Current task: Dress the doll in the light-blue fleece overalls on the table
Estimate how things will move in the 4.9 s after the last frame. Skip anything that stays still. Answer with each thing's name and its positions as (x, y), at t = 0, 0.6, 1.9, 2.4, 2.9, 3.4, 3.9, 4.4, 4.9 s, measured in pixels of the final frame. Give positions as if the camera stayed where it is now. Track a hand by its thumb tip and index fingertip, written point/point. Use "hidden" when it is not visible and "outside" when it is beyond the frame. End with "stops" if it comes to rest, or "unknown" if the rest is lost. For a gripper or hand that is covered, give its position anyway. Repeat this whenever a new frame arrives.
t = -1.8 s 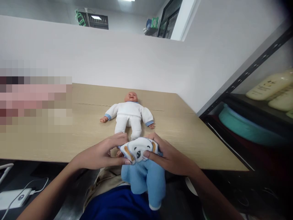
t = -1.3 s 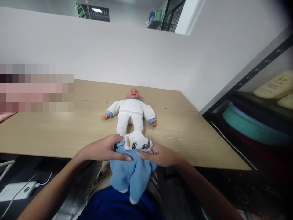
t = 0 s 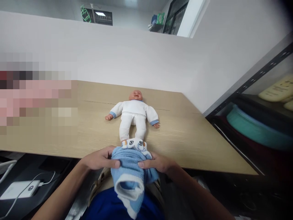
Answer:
light-blue fleece overalls: (132, 168) (130, 159) (132, 154) (137, 142) (134, 147) (133, 146) (136, 135) (138, 135) (140, 136)
left hand: (120, 166)/(124, 167) (124, 157)/(125, 163) (127, 148)/(128, 144) (131, 138)/(132, 132) (126, 142)/(127, 136) (123, 142)/(123, 131) (125, 133)/(128, 130) (120, 130)/(123, 124) (145, 129)/(142, 127)
right hand: (137, 166)/(128, 163) (131, 181)/(123, 160) (133, 148)/(130, 142) (138, 137)/(135, 132) (134, 140)/(134, 140) (132, 141)/(129, 131) (134, 134)/(132, 127) (145, 127)/(147, 127) unknown

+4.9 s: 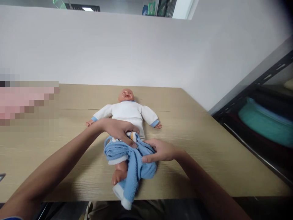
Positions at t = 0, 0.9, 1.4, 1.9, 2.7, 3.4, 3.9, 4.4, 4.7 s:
light-blue fleece overalls: (130, 159) (133, 155) (132, 152) (131, 147) (135, 150) (133, 154) (132, 151) (134, 154) (135, 160)
left hand: (137, 148)/(135, 142) (127, 151)/(130, 151) (127, 156)/(129, 154) (126, 151)/(128, 148) (144, 155)/(140, 150) (140, 153)/(142, 150) (139, 158)/(139, 150) unknown

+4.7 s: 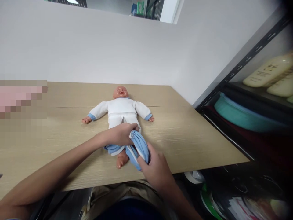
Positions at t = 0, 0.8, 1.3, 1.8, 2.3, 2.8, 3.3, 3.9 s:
light-blue fleece overalls: (133, 149) (134, 149) (130, 144) (130, 142) (126, 144) (125, 138) (127, 131) (124, 130)
left hand: (135, 143)/(137, 136) (132, 150)/(136, 136) (131, 146)/(134, 138) (135, 149)/(133, 135) (112, 145)/(109, 138) (109, 137)/(111, 136) unknown
right hand: (140, 156)/(141, 153) (144, 152)/(147, 149) (143, 150)/(144, 138) (145, 155)/(139, 135) (143, 135)/(143, 136) (139, 122)/(138, 124) (135, 113)/(137, 116) (136, 113)/(136, 113)

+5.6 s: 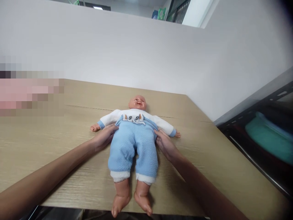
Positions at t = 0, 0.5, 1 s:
left hand: (121, 127)/(119, 128) (117, 118)/(118, 119) (119, 118)/(119, 122)
right hand: (152, 129)/(152, 130) (156, 123)/(153, 123) unknown

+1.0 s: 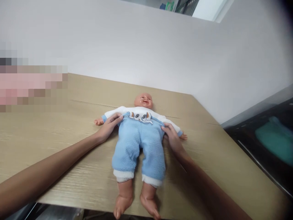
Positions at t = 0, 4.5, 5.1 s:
left hand: (124, 116)/(123, 120) (131, 116)/(134, 112) (160, 119)/(159, 114)

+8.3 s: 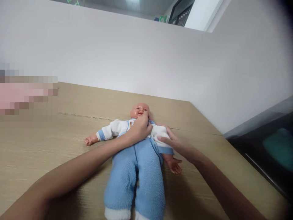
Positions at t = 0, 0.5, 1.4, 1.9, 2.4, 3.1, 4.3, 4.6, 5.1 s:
light-blue fleece overalls: (136, 162) (135, 163) (137, 165) (135, 165) (138, 163) (138, 163) (130, 170) stops
baby doll in white top: (137, 144) (137, 145) (138, 149) (137, 148) (139, 147) (139, 147) (133, 149) (131, 147) (132, 147)
left hand: (147, 124)/(151, 120) (150, 124)/(151, 121) outside/(108, 194) outside/(110, 217) outside outside/(148, 204) (164, 125)/(162, 113) (152, 111)/(150, 105) (145, 105)/(142, 102)
right hand: (157, 137)/(156, 127) (175, 144)/(174, 143) outside outside outside/(166, 212) outside/(188, 194) (158, 152)/(155, 141) (153, 138)/(148, 133) (152, 138)/(143, 135)

